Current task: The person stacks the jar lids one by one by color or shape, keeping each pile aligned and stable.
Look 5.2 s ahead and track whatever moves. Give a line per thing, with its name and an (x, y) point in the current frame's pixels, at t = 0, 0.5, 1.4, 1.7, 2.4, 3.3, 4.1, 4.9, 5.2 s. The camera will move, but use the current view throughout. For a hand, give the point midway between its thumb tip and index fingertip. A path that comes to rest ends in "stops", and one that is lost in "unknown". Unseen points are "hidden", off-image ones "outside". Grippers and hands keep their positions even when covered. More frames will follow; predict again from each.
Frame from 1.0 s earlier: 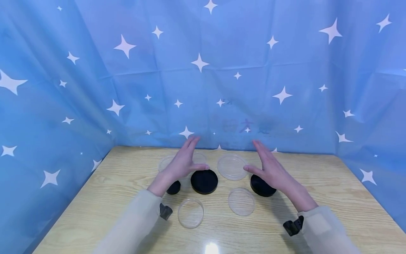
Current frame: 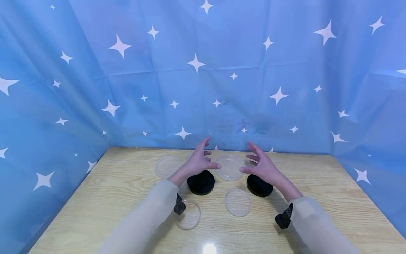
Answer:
left hand: (220, 150) (224, 156) (225, 159) (225, 160) (227, 162) (227, 165) (227, 164) (230, 162) (231, 162)
right hand: (250, 154) (249, 156) (247, 161) (248, 160) (248, 165) (248, 167) (247, 166) (250, 164) (252, 164)

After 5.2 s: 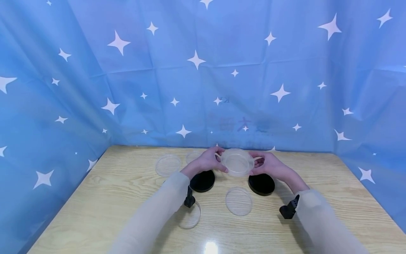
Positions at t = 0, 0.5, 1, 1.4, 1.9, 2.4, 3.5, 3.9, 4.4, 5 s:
large clear plastic lid: (237, 162) (238, 166) (237, 175) (234, 186) (228, 197) (225, 210) (222, 235) (222, 236) (219, 236) (219, 237)
left hand: (232, 161) (232, 165) (230, 172) (226, 184) (220, 198) (216, 211) (209, 238) (208, 240) (203, 239) (204, 234)
right hand: (254, 163) (256, 167) (257, 175) (254, 185) (249, 198) (245, 211) (241, 233) (241, 235) (239, 234) (242, 224)

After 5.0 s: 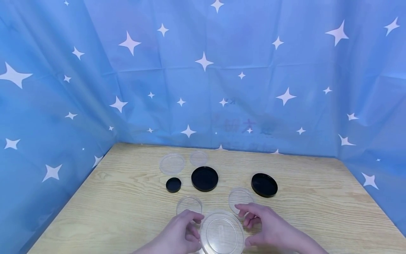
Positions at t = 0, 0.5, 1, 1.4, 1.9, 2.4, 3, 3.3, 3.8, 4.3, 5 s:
left hand: (207, 233) (201, 213) (175, 175) (164, 167) (160, 164) stops
right hand: (245, 224) (237, 199) (219, 177) (203, 168) (193, 162) (187, 162) (185, 162) (185, 162) (184, 162) (183, 163) (180, 163)

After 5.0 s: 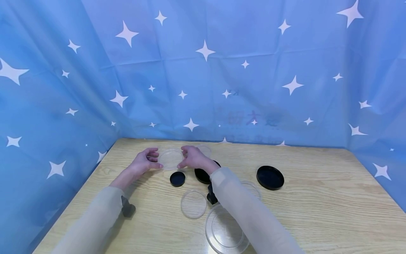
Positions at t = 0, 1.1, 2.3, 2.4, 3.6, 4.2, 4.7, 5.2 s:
medium clear plastic lid: (171, 159) (170, 160) (170, 160) (170, 160) (170, 160) (171, 159) (177, 157) (189, 165)
left hand: (165, 157) (165, 162) (165, 161) (165, 162) (166, 163) (167, 161) (172, 159) (183, 166)
right hand: (184, 157) (184, 158) (184, 159) (184, 159) (184, 159) (185, 156) (192, 156) (206, 165)

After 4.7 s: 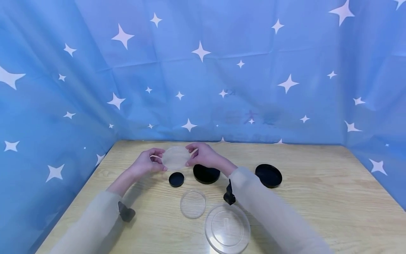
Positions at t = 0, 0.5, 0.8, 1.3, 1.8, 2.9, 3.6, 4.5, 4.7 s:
medium clear plastic lid: (176, 158) (187, 165) (199, 173) (215, 189) (225, 210) (226, 225) stops
left hand: (170, 160) (181, 167) (192, 175) (207, 191) (216, 211) (214, 227) (214, 227) (215, 223) (215, 221)
right hand: (190, 156) (204, 164) (216, 173) (233, 190) (244, 213) (243, 226) (243, 227) (244, 224) (244, 222)

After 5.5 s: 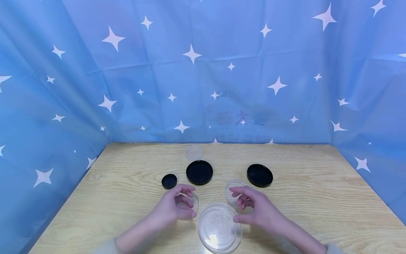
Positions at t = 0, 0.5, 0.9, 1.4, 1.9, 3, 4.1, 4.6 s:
left hand: (200, 202) (196, 191) (195, 183) (191, 170) (189, 162) (210, 170) (234, 185) (234, 190)
right hand: (236, 204) (238, 192) (237, 180) (230, 167) (223, 162) (228, 170) (255, 191) (254, 195)

